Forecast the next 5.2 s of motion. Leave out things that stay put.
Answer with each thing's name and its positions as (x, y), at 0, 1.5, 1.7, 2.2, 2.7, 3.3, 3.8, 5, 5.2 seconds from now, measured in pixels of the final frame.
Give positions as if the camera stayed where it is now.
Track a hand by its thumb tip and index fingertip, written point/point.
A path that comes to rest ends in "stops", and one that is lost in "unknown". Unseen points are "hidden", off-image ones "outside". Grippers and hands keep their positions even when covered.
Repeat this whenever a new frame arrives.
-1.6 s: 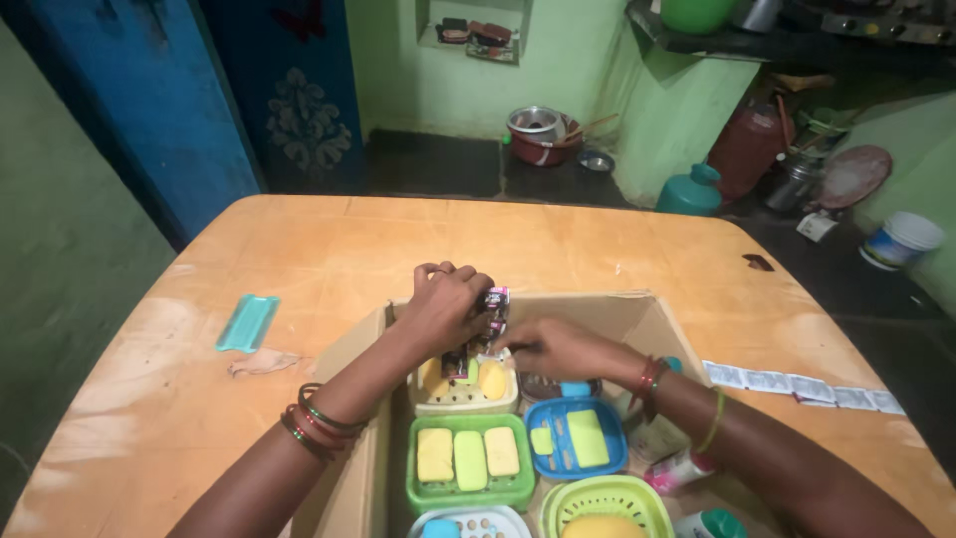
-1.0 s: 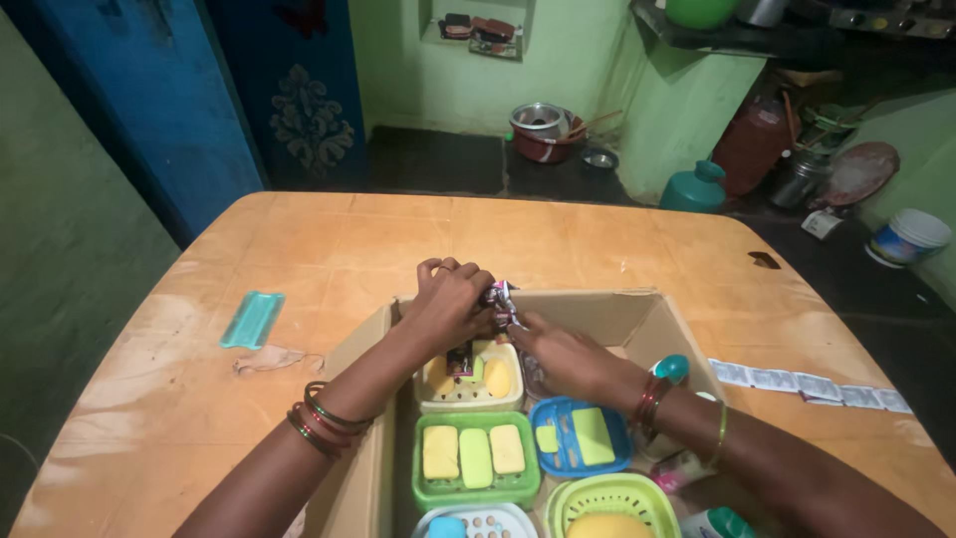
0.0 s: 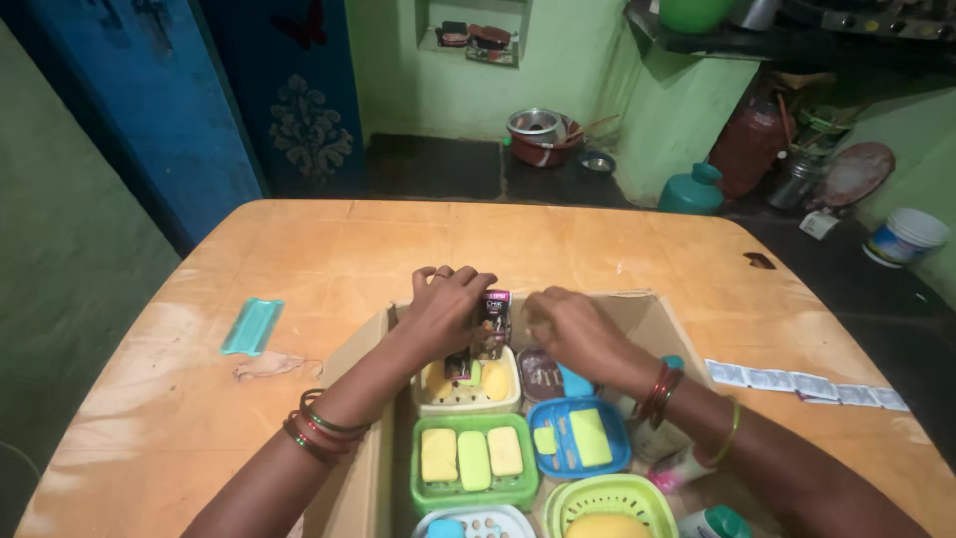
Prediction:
black and pink shampoo sachet strip with white back: (804, 386) (779, 368) (791, 386) outside (711, 360) (599, 391) (608, 361) (553, 355) (554, 354)
left hand: (486, 336)/(491, 279) (357, 397)/(355, 377) (380, 388)/(395, 364) (470, 378)/(477, 344) (609, 419)/(598, 315) (506, 342)/(512, 338) (505, 289)/(516, 291) (519, 361)/(521, 349) (519, 357)/(514, 355)
right hand: (538, 331)/(534, 317) (785, 382)/(778, 358) (805, 395)/(790, 379) outside (712, 362)/(692, 338) (551, 352)/(537, 330) (564, 320)/(547, 312) (535, 365)/(533, 358) (541, 363)/(538, 352)

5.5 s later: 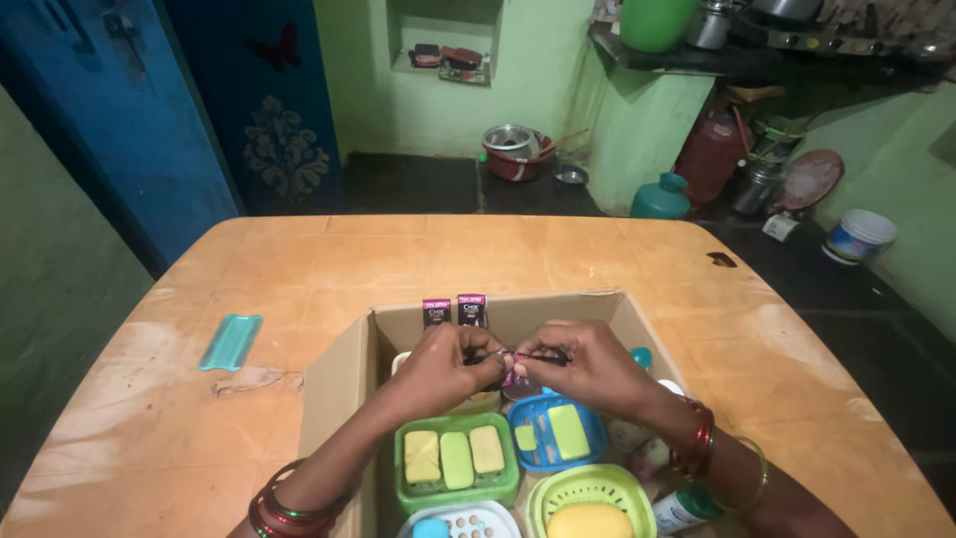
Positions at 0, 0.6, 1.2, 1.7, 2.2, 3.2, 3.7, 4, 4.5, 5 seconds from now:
black and pink shampoo sachet strip with white back: (541, 359) (532, 358) (539, 362) (535, 358) (535, 361) (613, 392) (623, 380) stops
short black and pink shampoo sachet strip: hidden hidden hidden hidden hidden (483, 321) (532, 314) (528, 299) (506, 300) (515, 309)
left hand: (503, 364)/(499, 370) (503, 353)/(503, 363) (507, 377)/(500, 376) (505, 361)/(505, 371) (504, 381)/(497, 378) (496, 336)/(497, 341) (529, 312)/(529, 307) (534, 277)/(513, 272) (510, 271)/(497, 262) (507, 312)/(508, 292)
right hand: (521, 370)/(520, 357) (524, 364)/(521, 354) (524, 372)/(520, 362) (527, 367)/(518, 355) (523, 372)/(518, 369) (562, 315)/(554, 315) (579, 313)/(573, 306) (587, 317)/(581, 310) stops

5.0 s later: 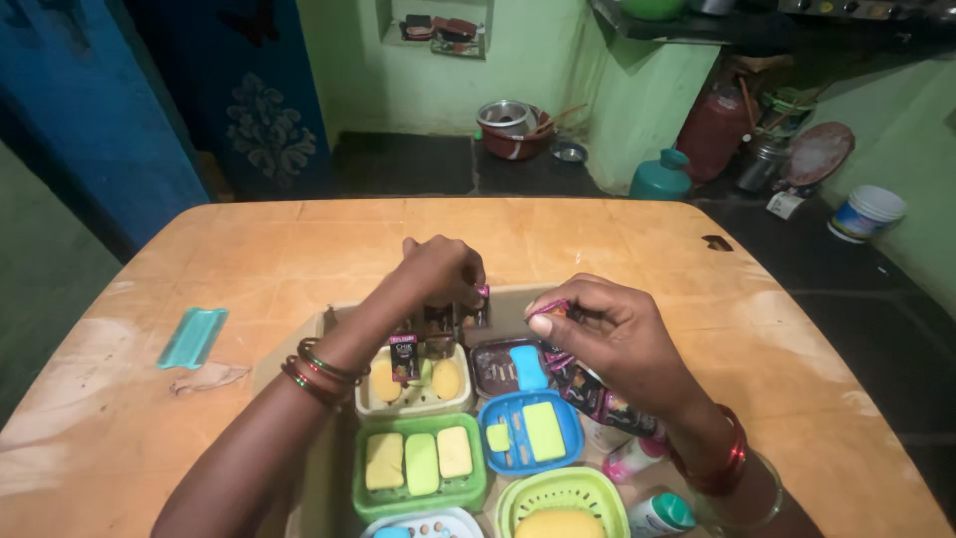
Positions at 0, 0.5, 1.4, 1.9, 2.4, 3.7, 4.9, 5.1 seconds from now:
black and pink shampoo sachet strip with white back: (589, 392) (589, 400) (510, 387) (458, 361) (476, 376) (530, 383) (522, 378) (512, 379)
left hand: (474, 307)/(476, 285) (482, 297)/(476, 265) (479, 370)/(483, 348) (390, 348)/(396, 356) (365, 329)/(332, 288) (497, 377)/(501, 381) (494, 384)/(489, 395) (495, 378)/(494, 393)
right hand: (540, 325)/(534, 319) (535, 329)/(529, 321) (462, 352)/(449, 301) (516, 391)/(503, 374) (515, 384)/(508, 366) (524, 385)/(520, 367) (514, 396)/(515, 371) (519, 393)/(518, 373)

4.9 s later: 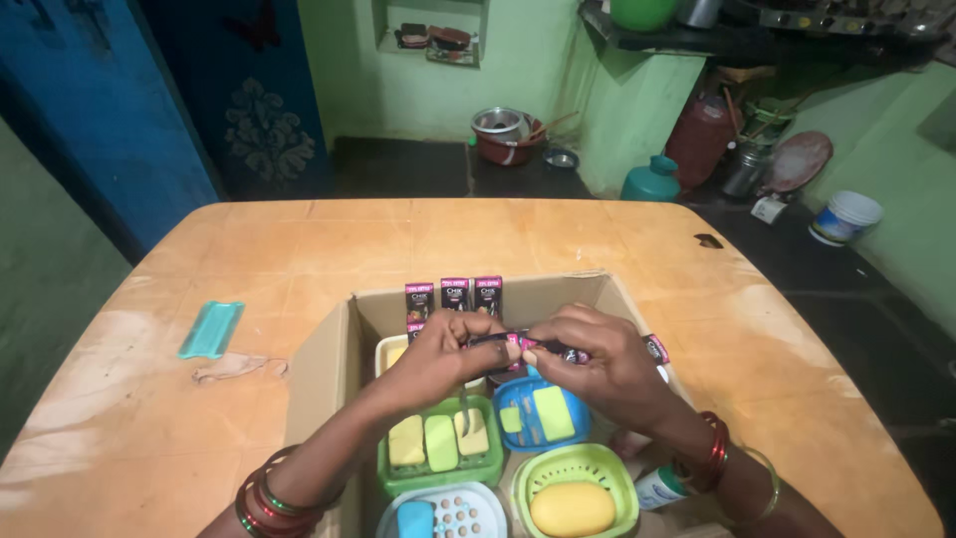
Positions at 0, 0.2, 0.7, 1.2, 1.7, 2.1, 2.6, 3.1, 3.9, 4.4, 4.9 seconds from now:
black and pink shampoo sachet strip with white back: (538, 348) (530, 348) (539, 347) (540, 357) (621, 333) (582, 294) (573, 340) (570, 336) (560, 340) (576, 310) (569, 303)
short black and pink shampoo sachet strip: hidden hidden hidden hidden (509, 290) (542, 275) (517, 274) (510, 289) (525, 293) stops
left hand: (512, 354)/(507, 366) (514, 348)/(512, 363) (513, 356)/(512, 353) (509, 349)/(514, 355) (530, 269)/(531, 272) (550, 230)/(540, 233) (520, 236)/(498, 222) (504, 248)/(495, 236) (504, 253)/(503, 241) (531, 296)/(529, 274) (527, 338)/(531, 327)
right hand: (532, 362)/(533, 341) (538, 358)/(536, 341) (534, 359)/(531, 334) (537, 362)/(534, 342) (609, 258)/(596, 246) (557, 285)/(555, 298) (529, 270)/(535, 282) (519, 289)/(508, 248) (525, 297)/(517, 269) (540, 254)/(517, 239) (610, 237)/(589, 227)

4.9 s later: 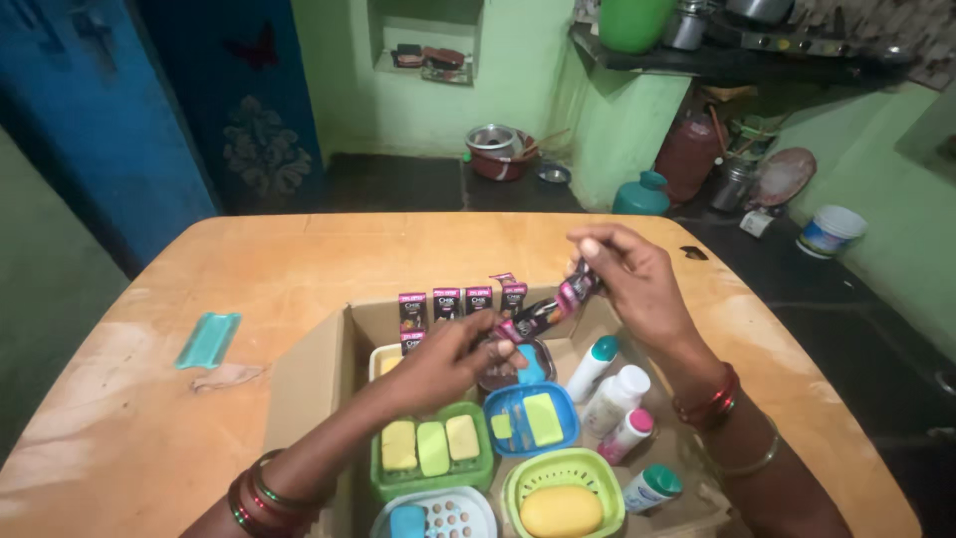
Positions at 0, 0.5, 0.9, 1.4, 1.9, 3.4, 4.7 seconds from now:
black and pink shampoo sachet strip with white back: (550, 309) (504, 361) (511, 369) (513, 362) stops
left hand: (509, 344)/(514, 334) (505, 377)/(496, 381) (493, 380)/(493, 375) (496, 359)/(494, 358) (497, 358)/(494, 362) (494, 346)/(498, 362) (488, 363)/(494, 361)
right hand: (588, 244)/(569, 236) (521, 377)/(488, 328) (512, 372)/(503, 348) (521, 355)/(510, 342) (515, 366)/(515, 352) (521, 366)/(510, 335) (514, 373)/(507, 353)

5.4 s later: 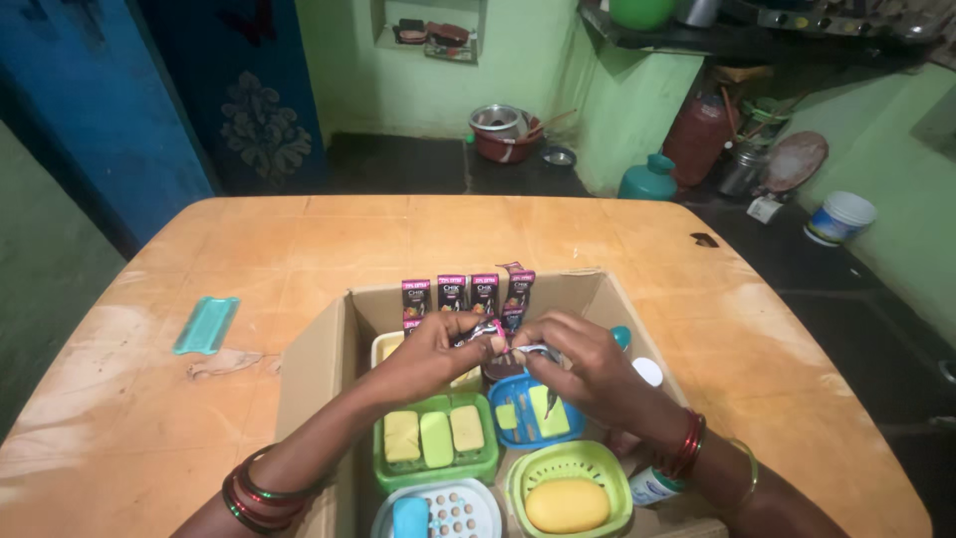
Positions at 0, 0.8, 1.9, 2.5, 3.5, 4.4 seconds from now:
black and pink shampoo sachet strip with white back: (532, 351) (570, 265) (550, 276) (549, 275) (553, 270) hidden
short black and pink shampoo sachet strip: hidden (459, 330) (464, 344) (462, 345) (499, 331) (585, 260)
left hand: (498, 344)/(503, 350) (460, 325)/(472, 322) (462, 341)/(469, 342) (460, 339)/(470, 340) (499, 316)/(508, 307) (571, 229)/(560, 195)
right hand: (532, 362)/(523, 342) (575, 254)/(568, 244) (547, 252)/(550, 255) (556, 305)/(536, 245) (568, 289)/(555, 236) (602, 296)/(602, 263)

